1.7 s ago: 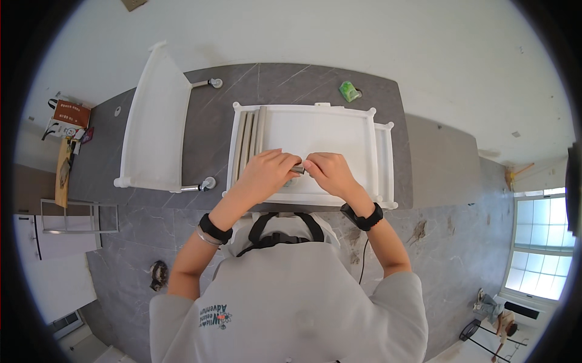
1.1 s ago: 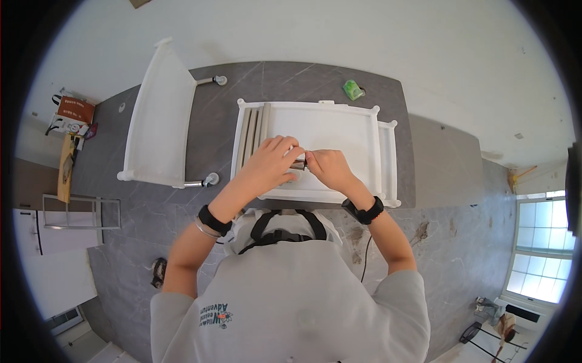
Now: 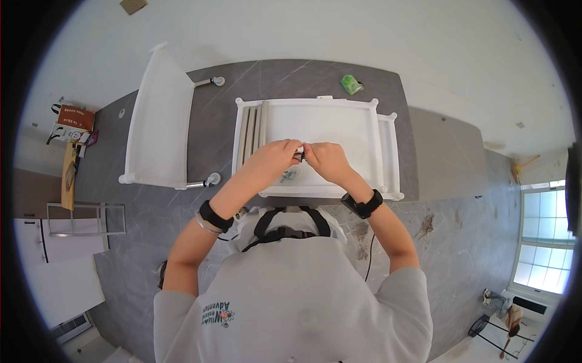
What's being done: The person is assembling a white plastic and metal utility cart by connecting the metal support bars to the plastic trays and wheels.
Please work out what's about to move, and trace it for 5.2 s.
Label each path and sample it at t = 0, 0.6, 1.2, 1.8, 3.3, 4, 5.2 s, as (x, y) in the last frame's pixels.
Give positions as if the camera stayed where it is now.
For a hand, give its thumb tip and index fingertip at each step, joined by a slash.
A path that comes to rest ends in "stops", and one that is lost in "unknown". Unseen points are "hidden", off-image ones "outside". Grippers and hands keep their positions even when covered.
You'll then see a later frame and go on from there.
left hand: (296, 167)/(298, 151) (289, 160)/(296, 137) (292, 165)/(290, 150) (291, 162)/(294, 139) (287, 162)/(295, 138) (292, 163)/(298, 138) (290, 163)/(289, 155)
right hand: (305, 147)/(310, 158) (294, 157)/(302, 161) (299, 149)/(306, 155) (301, 147)/(307, 156) (300, 146)/(306, 156) (303, 148)/(307, 157) (297, 156)/(305, 160)

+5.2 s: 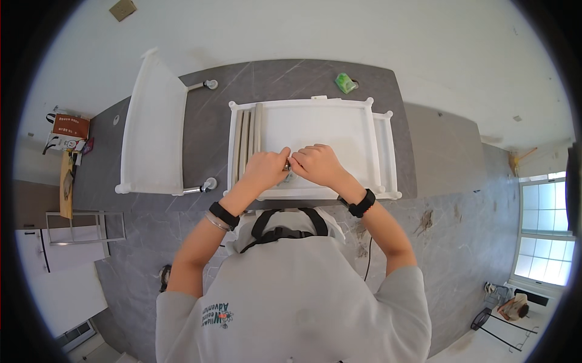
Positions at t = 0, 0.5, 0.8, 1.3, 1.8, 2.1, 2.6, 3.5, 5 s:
short metal tube: (286, 166) (294, 160) (292, 160) (295, 158) (287, 170) (276, 156) (275, 157) (274, 139) (275, 143)
swivel caster wheel: hidden hidden hidden hidden (293, 168) (306, 160) (315, 161) (311, 167) (309, 177)
left hand: (285, 166)/(284, 158) (290, 167)/(297, 145) (288, 163)/(296, 141) (292, 168)/(298, 141) (292, 178)/(293, 160) (283, 164)/(279, 151) (274, 165)/(282, 158) (274, 161)/(280, 146) (185, 195)/(180, 186)
right hand: (292, 159)/(301, 163) (302, 151)/(306, 160) (302, 149)/(304, 158) (300, 153)/(303, 161) (295, 163)/(302, 167) (303, 155)/(309, 161) (308, 165)/(316, 161) (307, 174)/(313, 164) (205, 200)/(198, 194)

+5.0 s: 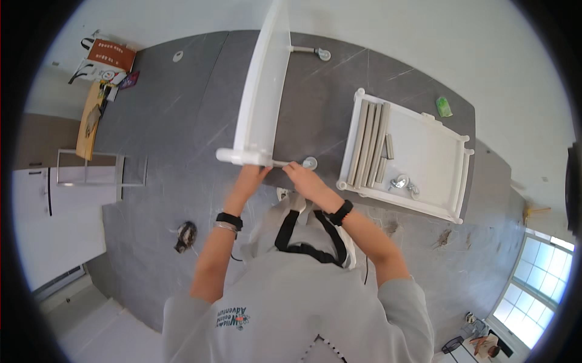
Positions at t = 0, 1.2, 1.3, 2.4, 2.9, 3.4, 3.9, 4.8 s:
white plastic cart tray: (265, 86) (256, 95) (256, 93) (265, 88) (263, 87) (267, 84) (269, 82) (265, 74)
short metal tube: (282, 164) (257, 125) (258, 119) (265, 123) (269, 123) (276, 129) (275, 122) (349, 171)
swivel caster wheel: (309, 163) (374, 138) (377, 133) (379, 141) (383, 139) (387, 134) (390, 130) (392, 168)
left hand: (269, 167)/(264, 155) (255, 53)/(230, 76) (256, 48)/(231, 73) (249, 84)/(254, 60) (246, 85)/(246, 71) (251, 86)/(250, 58) (244, 85)/(248, 57) (316, 183)/(328, 163)
right hand: (295, 179)/(288, 170) (266, 123)/(280, 105) (267, 116)/(281, 98) (295, 106)/(301, 107) (299, 119)/(314, 118) (300, 117)/(320, 112) (311, 110)/(321, 111) (356, 155)/(364, 161)

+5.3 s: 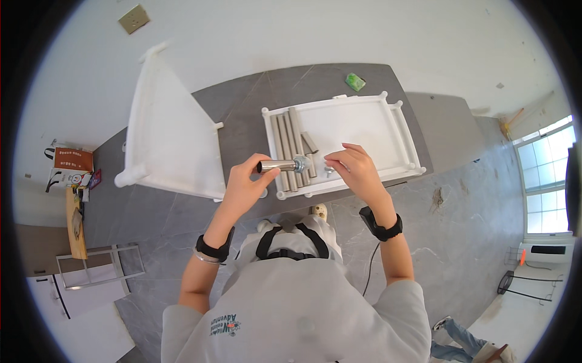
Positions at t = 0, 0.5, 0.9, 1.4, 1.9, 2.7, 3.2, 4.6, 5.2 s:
short metal tube: (276, 166) (331, 158) (351, 154) (361, 154) (365, 150) (356, 151) (355, 153) (351, 155) (348, 157)
swivel caster wheel: (301, 164) (352, 161) (367, 152) (371, 155) (373, 151) (369, 149) (366, 152) (360, 154) (359, 155)
left hand: (277, 172)/(272, 164) (324, 156)/(322, 140) (349, 160)/(353, 149) (361, 159)/(365, 140) (363, 157)/(370, 133) (353, 162)/(358, 138) (356, 163)/(358, 136) (360, 162)/(356, 143) (353, 163)/(348, 152)
right hand: (327, 178)/(326, 153) (344, 172)/(350, 158) (357, 157)/(363, 151) (366, 146)/(373, 151) (369, 142)/(376, 147) (364, 141)/(369, 147) (363, 143)/(369, 149) (358, 144)/(363, 149) (355, 147)/(361, 150)

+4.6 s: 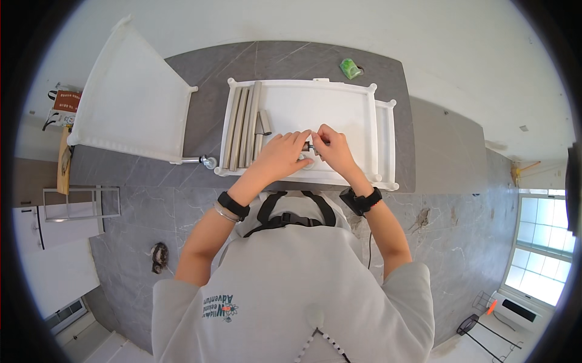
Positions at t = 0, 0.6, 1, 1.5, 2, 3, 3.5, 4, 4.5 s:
short metal tube: (300, 146) (296, 148) (296, 146) (289, 149) (287, 149) (286, 149) (286, 148) (286, 147) (255, 134)
swivel caster wheel: (314, 147) (310, 148) (306, 146) (303, 148) (301, 148) (301, 148) (302, 147) (304, 147) (327, 137)
left hand: (310, 157)/(310, 133) (300, 156)/(298, 141) (303, 157)/(297, 140) (297, 156)/(294, 136) (291, 156)/(288, 142) (294, 158)/(288, 144) (291, 160)/(287, 143) (292, 158)/(289, 139) (263, 138)/(255, 129)
right hand: (313, 136)/(319, 143) (307, 138)/(316, 143) (303, 134)/(310, 140) (301, 137)/(308, 142) (300, 136)/(308, 142) (299, 139)/(306, 143) (300, 139)/(307, 144) (300, 138)/(308, 143) (319, 138)/(326, 134)

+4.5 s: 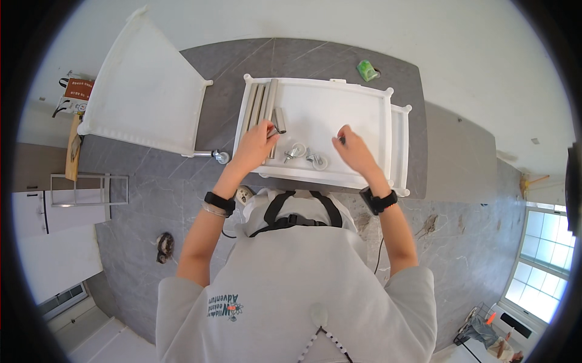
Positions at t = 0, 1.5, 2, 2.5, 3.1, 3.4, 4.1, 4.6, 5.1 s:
short metal tube: (271, 132) (277, 95) (276, 102) (280, 98) (280, 98) (280, 98) (280, 98) (290, 102) (278, 105)
swivel caster wheel: (342, 140) (335, 158) (336, 159) (336, 158) (336, 156) (331, 158) (337, 158) stops
left hand: (278, 137)/(271, 127) (286, 127)/(286, 109) (282, 143)/(283, 126) (277, 146)/(279, 126) (278, 144)/(267, 123) (276, 146)/(272, 127) (216, 155)/(213, 142) (193, 161)/(192, 152) (182, 164)/(179, 156)
right hand: (334, 140)/(341, 136) (333, 167)/(334, 152) (335, 166)/(333, 153) unknown

